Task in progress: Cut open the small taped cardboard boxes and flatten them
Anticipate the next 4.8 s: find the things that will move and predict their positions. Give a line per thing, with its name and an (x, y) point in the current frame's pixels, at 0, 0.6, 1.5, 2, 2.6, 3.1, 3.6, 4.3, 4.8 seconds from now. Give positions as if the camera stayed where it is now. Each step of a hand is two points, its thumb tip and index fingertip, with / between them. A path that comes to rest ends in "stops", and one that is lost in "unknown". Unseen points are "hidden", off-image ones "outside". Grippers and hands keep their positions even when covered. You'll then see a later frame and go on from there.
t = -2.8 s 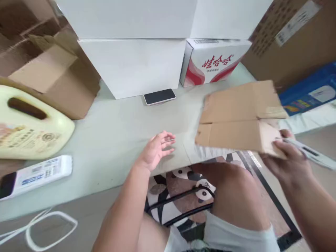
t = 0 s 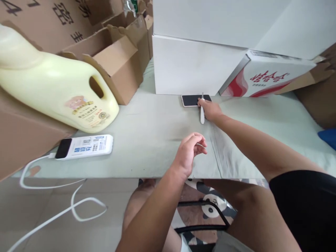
white utility knife: (202, 112) (201, 111) (98, 74) (99, 77) (106, 69) (203, 115) (232, 139) (271, 172) (273, 164)
small taped cardboard box: (113, 69) (113, 69) (117, 65) (117, 64) (115, 64) (156, 106) (184, 168) (187, 140) (192, 138)
left hand: (202, 137)/(203, 142) (200, 137)/(202, 142) (170, 132)/(167, 142) (173, 131)/(170, 139) (170, 131)/(168, 139) (126, 133)/(129, 139) (155, 119)/(162, 117) (165, 123)/(158, 117) (182, 118)/(173, 112)
right hand: (202, 108)/(197, 107) (203, 109)/(198, 108) (105, 75)/(98, 67) (99, 73)/(96, 66) (119, 71)/(108, 61) (180, 97)/(193, 100) unknown

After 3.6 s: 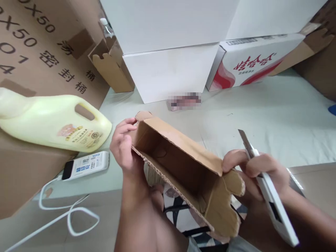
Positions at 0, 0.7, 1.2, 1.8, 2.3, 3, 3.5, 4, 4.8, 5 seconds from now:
white utility knife: (201, 143) (250, 169) (250, 160) (234, 147) (283, 163) (263, 170) (306, 169) (301, 173) (300, 155) (307, 152)
small taped cardboard box: (181, 172) (187, 142) (188, 141) (173, 132) (201, 121) (212, 134) (214, 134) (212, 135) (215, 133) (217, 133)
left hand: (125, 137)/(135, 133) (133, 140)/(130, 135) (155, 130)/(147, 125) (134, 135)/(138, 128) (171, 126)/(182, 140) (185, 142)/(187, 129) (208, 151)/(215, 141) (209, 151)/(214, 141) (216, 160)/(218, 142) (228, 171)/(226, 144)

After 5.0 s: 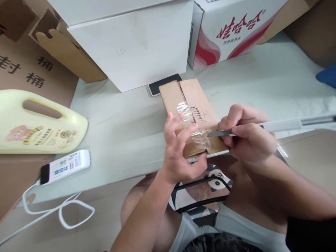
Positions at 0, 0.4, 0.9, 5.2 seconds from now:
white utility knife: (278, 126) (286, 148) (314, 119) (224, 124)
small taped cardboard box: (191, 116) (189, 114) (194, 130) (173, 126)
left hand: (205, 155)/(198, 128) (182, 143)/(173, 123) (132, 116)/(145, 128) unknown
right hand: (226, 126)/(233, 134) (231, 145)/(227, 146) (267, 94)/(277, 93) (205, 121)/(214, 109)

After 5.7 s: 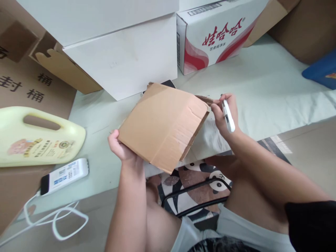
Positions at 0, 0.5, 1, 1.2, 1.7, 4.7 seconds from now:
white utility knife: (228, 115) (200, 145) (195, 153) (189, 151) (194, 152) outside
small taped cardboard box: (164, 127) (160, 124) (160, 121) (161, 120) (161, 120) outside
right hand: (209, 107)/(219, 102) (186, 137)/(193, 127) (184, 142)/(190, 137) (183, 141)/(189, 136) (184, 145)/(190, 136) outside

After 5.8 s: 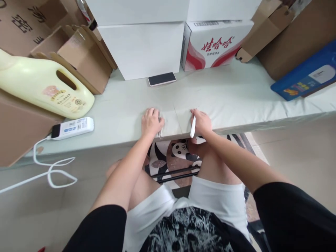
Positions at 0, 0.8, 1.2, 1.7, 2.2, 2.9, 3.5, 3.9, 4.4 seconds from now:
left hand: (162, 119)/(162, 114) (154, 123)/(152, 114) stops

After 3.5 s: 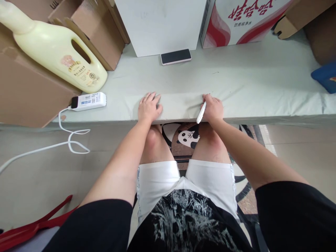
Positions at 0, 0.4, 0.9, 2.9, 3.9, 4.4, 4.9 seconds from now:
white utility knife: (202, 112) (201, 112) (200, 113) (155, 95) (168, 92) (169, 92) (171, 88)
small cardboard box with scalloped flaps: (96, 33) (96, 33) (96, 33) (96, 33) (100, 26) outside (117, 29)
left hand: (160, 105)/(160, 96) (159, 105)/(160, 95) (159, 105)/(160, 96) (155, 103)/(155, 97) (82, 16)/(81, 12) outside outside
right hand: (204, 105)/(202, 103) (204, 105)/(202, 103) (204, 106)/(201, 103) (148, 88)/(148, 85) (163, 85)/(163, 84) (164, 88)/(164, 85) (165, 82)/(166, 80)

